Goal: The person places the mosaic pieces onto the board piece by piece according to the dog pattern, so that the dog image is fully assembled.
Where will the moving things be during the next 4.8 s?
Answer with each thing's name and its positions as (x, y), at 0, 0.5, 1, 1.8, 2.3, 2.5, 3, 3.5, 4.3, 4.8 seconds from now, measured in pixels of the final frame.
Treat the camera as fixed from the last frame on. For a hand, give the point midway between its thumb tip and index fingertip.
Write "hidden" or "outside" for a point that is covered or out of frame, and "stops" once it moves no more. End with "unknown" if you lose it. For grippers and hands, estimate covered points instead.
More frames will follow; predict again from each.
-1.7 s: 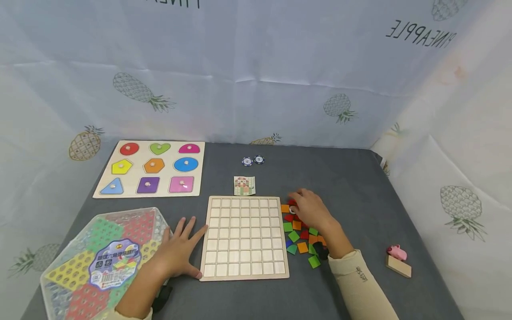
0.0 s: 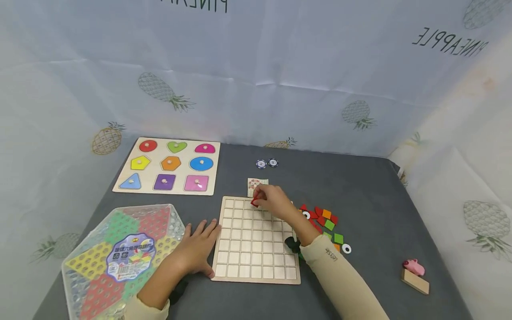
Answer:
red quarter-circle tile: (255, 202) (240, 203) stops
orange square tile: (298, 214) (298, 214) (298, 214) (298, 214) (298, 214) (298, 213) (297, 213) (286, 205) (249, 206) (249, 205)
right hand: (253, 202) (236, 201) (237, 204) (236, 205) (240, 209) (258, 204) (296, 215) (283, 210) (246, 209) (315, 209)

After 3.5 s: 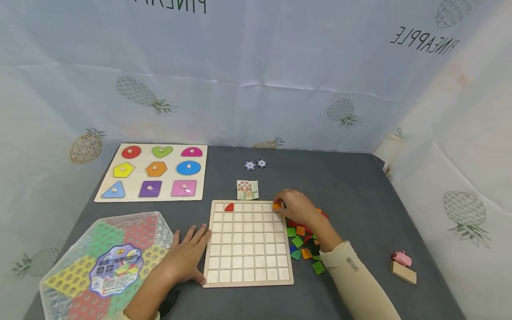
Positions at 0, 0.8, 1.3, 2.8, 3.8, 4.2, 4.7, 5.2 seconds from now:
orange square tile: (277, 205) (240, 208) stops
red quarter-circle tile: hidden hidden hidden hidden hidden hidden (307, 204) (230, 210)
right hand: (274, 210) (237, 211) (305, 207) (246, 214) (271, 204) (300, 208) (303, 211) (231, 212)

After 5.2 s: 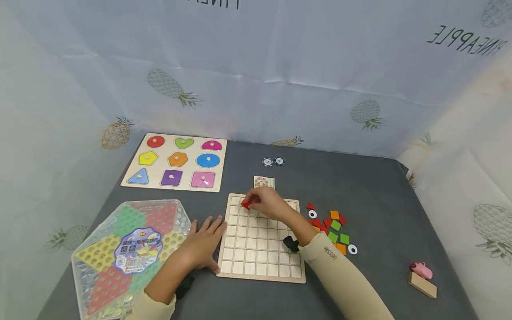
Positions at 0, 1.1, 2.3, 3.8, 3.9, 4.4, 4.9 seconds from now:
red quarter-circle tile: (246, 204) (235, 210) stops
green square tile: hidden hidden (261, 217) (233, 220) stops
red quarter-circle tile: hidden hidden hidden (309, 222) (310, 221) (241, 226) (229, 231)
right hand: (246, 207) (266, 209) (260, 219) (308, 228) (308, 228) (240, 228) (227, 234)

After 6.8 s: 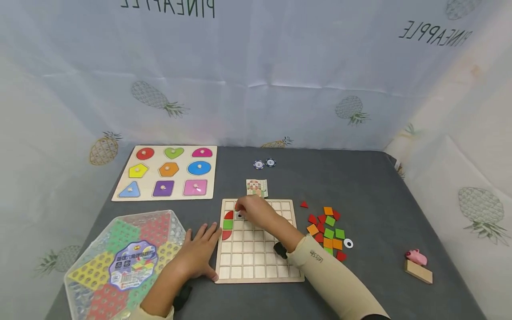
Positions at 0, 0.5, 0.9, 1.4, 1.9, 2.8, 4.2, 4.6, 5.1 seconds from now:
round white eye tile: (348, 244) (348, 244) (348, 244) (348, 244) (337, 235) (318, 220) (259, 215) stops
red triangle tile: (304, 204) (304, 204) (304, 204) (304, 204) (304, 204) (304, 204) hidden (304, 203) (257, 208)
right hand: (236, 214) (235, 214) (253, 213) (245, 226) (309, 224) (319, 224) (300, 203) (305, 209) (257, 211)

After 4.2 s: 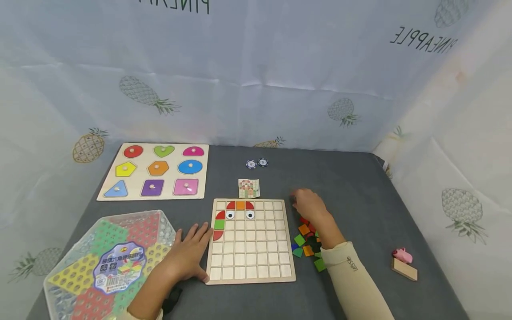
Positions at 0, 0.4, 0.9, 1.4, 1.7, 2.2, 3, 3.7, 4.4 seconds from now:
red triangle tile: hidden (295, 202) (248, 208) (240, 217) stops
red quarter-circle tile: (304, 219) (304, 219) (304, 219) (304, 219) (304, 219) (303, 218) (302, 216) (261, 221) (252, 222)
right hand: (291, 203) (295, 209) (248, 210) (238, 216) (238, 217) (260, 211) (302, 222) (260, 223) (252, 224)

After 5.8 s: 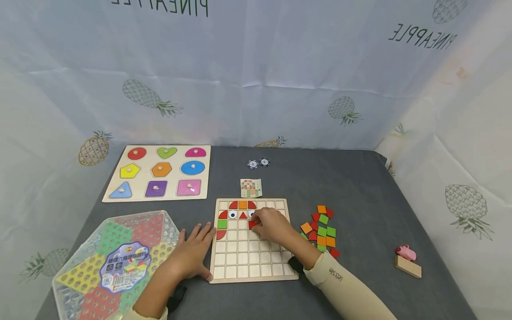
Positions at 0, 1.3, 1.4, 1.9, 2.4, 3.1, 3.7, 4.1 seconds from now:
red rounded tile: (316, 217) (315, 216) (315, 216) (300, 215) (253, 233) stops
right hand: (252, 227) (312, 216) (316, 218) (296, 221) (252, 235) (254, 235) (252, 237) (256, 231)

